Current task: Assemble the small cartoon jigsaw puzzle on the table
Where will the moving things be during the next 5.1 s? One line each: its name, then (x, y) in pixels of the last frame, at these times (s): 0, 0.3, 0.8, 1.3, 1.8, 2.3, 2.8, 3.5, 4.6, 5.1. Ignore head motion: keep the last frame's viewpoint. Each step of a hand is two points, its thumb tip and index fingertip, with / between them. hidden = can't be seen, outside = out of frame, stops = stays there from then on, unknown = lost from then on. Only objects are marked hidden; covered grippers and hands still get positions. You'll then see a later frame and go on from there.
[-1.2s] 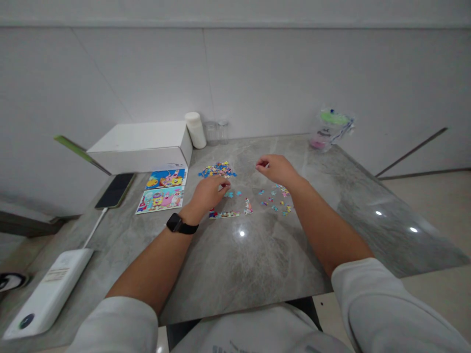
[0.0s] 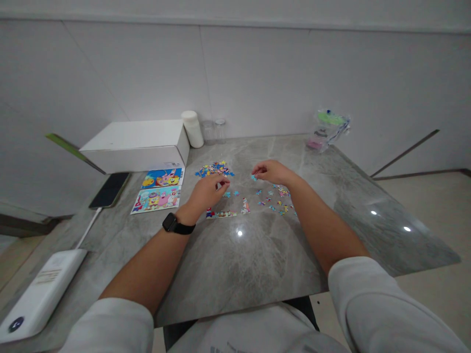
light blue puzzle piece: (253, 177) (240, 184) (235, 181) (234, 178) (234, 182) (234, 184) (235, 192) stops
left hand: (227, 185)/(229, 185) (236, 185)/(234, 189) (231, 179)/(227, 185) (231, 180)/(230, 185) (232, 188)/(234, 179) (233, 191)/(235, 183) (231, 196)/(232, 190) (231, 195)/(234, 193) (221, 181)/(222, 179) (224, 184)/(225, 184)
right hand: (255, 178)/(251, 176) (242, 186)/(239, 183) (238, 178)/(237, 178) (236, 177)/(239, 181) (236, 180)/(239, 184) (235, 184)/(237, 187) (239, 192)/(237, 191) (240, 195)/(238, 193) (250, 175)/(248, 175) (289, 155)/(290, 156)

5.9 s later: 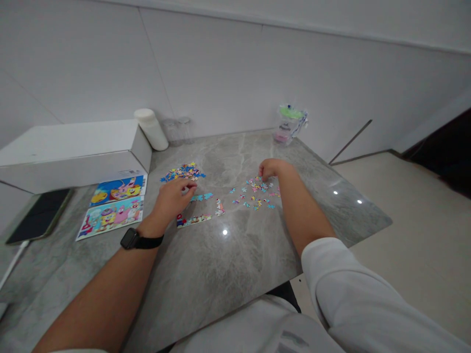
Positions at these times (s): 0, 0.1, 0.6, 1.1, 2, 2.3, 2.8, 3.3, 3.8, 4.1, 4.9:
light blue puzzle piece: hidden (260, 176) (215, 177) (197, 176) (199, 179) (199, 182) (203, 194) (201, 197) (200, 197) (203, 196) hidden
left hand: (194, 188)/(196, 188) (194, 187)/(196, 187) (199, 183)/(201, 184) (199, 180)/(197, 184) (198, 183)/(197, 188) (196, 183)/(195, 188) (195, 197)/(198, 193) (196, 200)/(200, 197) stops
right hand: (264, 182)/(263, 179) (264, 180)/(262, 178) (214, 176)/(212, 176) (197, 178)/(201, 178) (198, 183)/(200, 182) (199, 186)/(197, 180) (209, 194)/(205, 195) (206, 198)/(203, 198) (205, 199)/(203, 199) (209, 195)/(205, 195) (213, 196)/(210, 194)

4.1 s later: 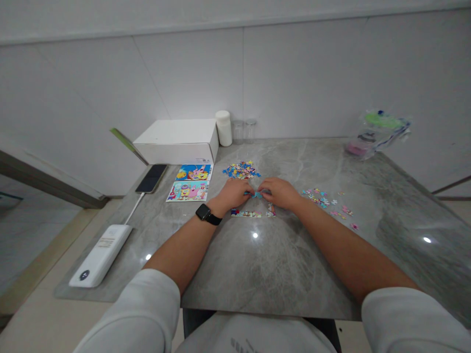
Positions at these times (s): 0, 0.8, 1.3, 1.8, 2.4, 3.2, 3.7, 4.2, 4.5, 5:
left hand: (249, 195)/(254, 195) (249, 196)/(255, 196) (251, 196)/(256, 196) (252, 196)/(256, 195) (233, 199)/(235, 193) (233, 203)/(235, 195) (235, 199)/(236, 192) (235, 199)/(236, 191) (235, 199)/(237, 191) (241, 182)/(240, 182)
right hand: (262, 194)/(258, 193) (265, 196)/(263, 194) (268, 197)/(264, 194) (269, 195)/(266, 194) (269, 195)/(266, 193) (268, 196)/(266, 194) (271, 207)/(271, 203) (273, 209)/(273, 205) (273, 208)/(274, 205) (293, 176)/(294, 176)

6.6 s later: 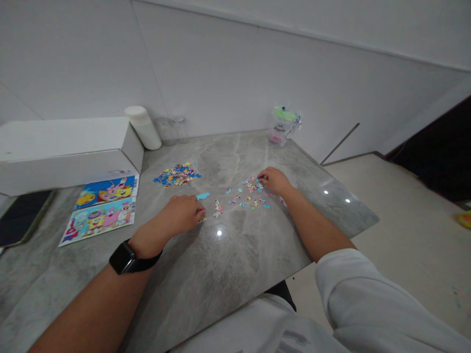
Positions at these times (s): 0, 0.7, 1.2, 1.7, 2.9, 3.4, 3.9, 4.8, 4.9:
light blue puzzle piece: (258, 179) (236, 152) (213, 187) (212, 193) stops
left hand: (203, 212)/(200, 217) (195, 200)/(197, 195) (203, 208)/(203, 201) (208, 211)/(206, 202) (208, 211)/(206, 202) (206, 209)/(203, 205) (205, 208)/(202, 205) (207, 208)/(202, 213) (207, 208)/(202, 213)
right hand: (261, 180)/(258, 179) (237, 154)/(233, 152) (215, 187)/(212, 186) (214, 191)/(212, 192) (214, 191)/(212, 192) (212, 191)/(211, 192) (238, 153)/(236, 153) (279, 191)/(278, 190) (280, 193)/(278, 191)

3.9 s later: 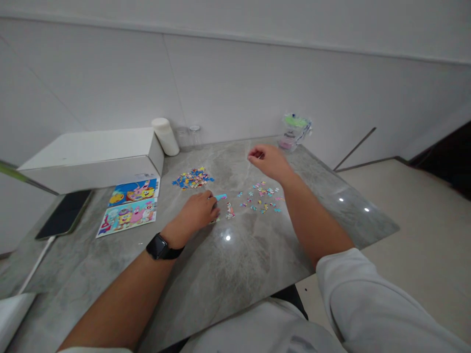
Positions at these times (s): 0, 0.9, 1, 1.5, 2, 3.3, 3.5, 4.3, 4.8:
pink patterned puzzle piece: hidden (287, 192) (287, 192) (291, 193) (289, 192) (228, 197) stops
left hand: (218, 209)/(215, 207) (221, 210)/(215, 214) (220, 210)/(215, 214) (220, 210)/(215, 214) (219, 211)/(216, 212) (229, 217)/(230, 214) stops
right hand: (250, 158)/(248, 159) (290, 196)/(288, 195) (291, 198)/(289, 196) (293, 196)/(294, 195) (291, 195)/(291, 194) (230, 199)/(228, 199) (230, 200)/(228, 200) (228, 199)/(226, 199) (230, 194)/(229, 194)

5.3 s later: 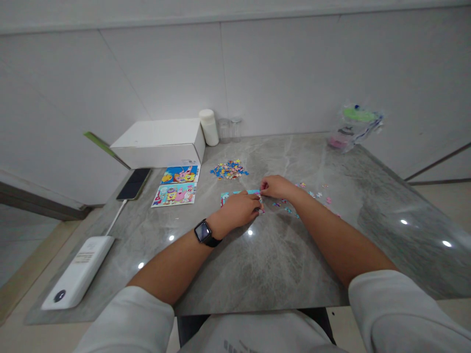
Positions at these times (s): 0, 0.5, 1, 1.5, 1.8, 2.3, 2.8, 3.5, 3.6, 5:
left hand: (259, 212)/(261, 210) (258, 212)/(262, 211) (259, 212)/(262, 210) (259, 213)/(263, 210) (259, 213)/(263, 210) (259, 213)/(257, 209) (247, 194)/(247, 191) (223, 209)/(224, 204) (222, 206)/(222, 201) (227, 207)/(230, 201)
right hand: (262, 193)/(262, 192) (262, 193)/(257, 191) (262, 193)/(257, 192) (261, 193)/(257, 192) (261, 192)/(257, 192) (261, 192)/(257, 191) (266, 180)/(263, 179) (315, 181)/(311, 180) (329, 175)/(325, 174) (330, 188)/(328, 187)

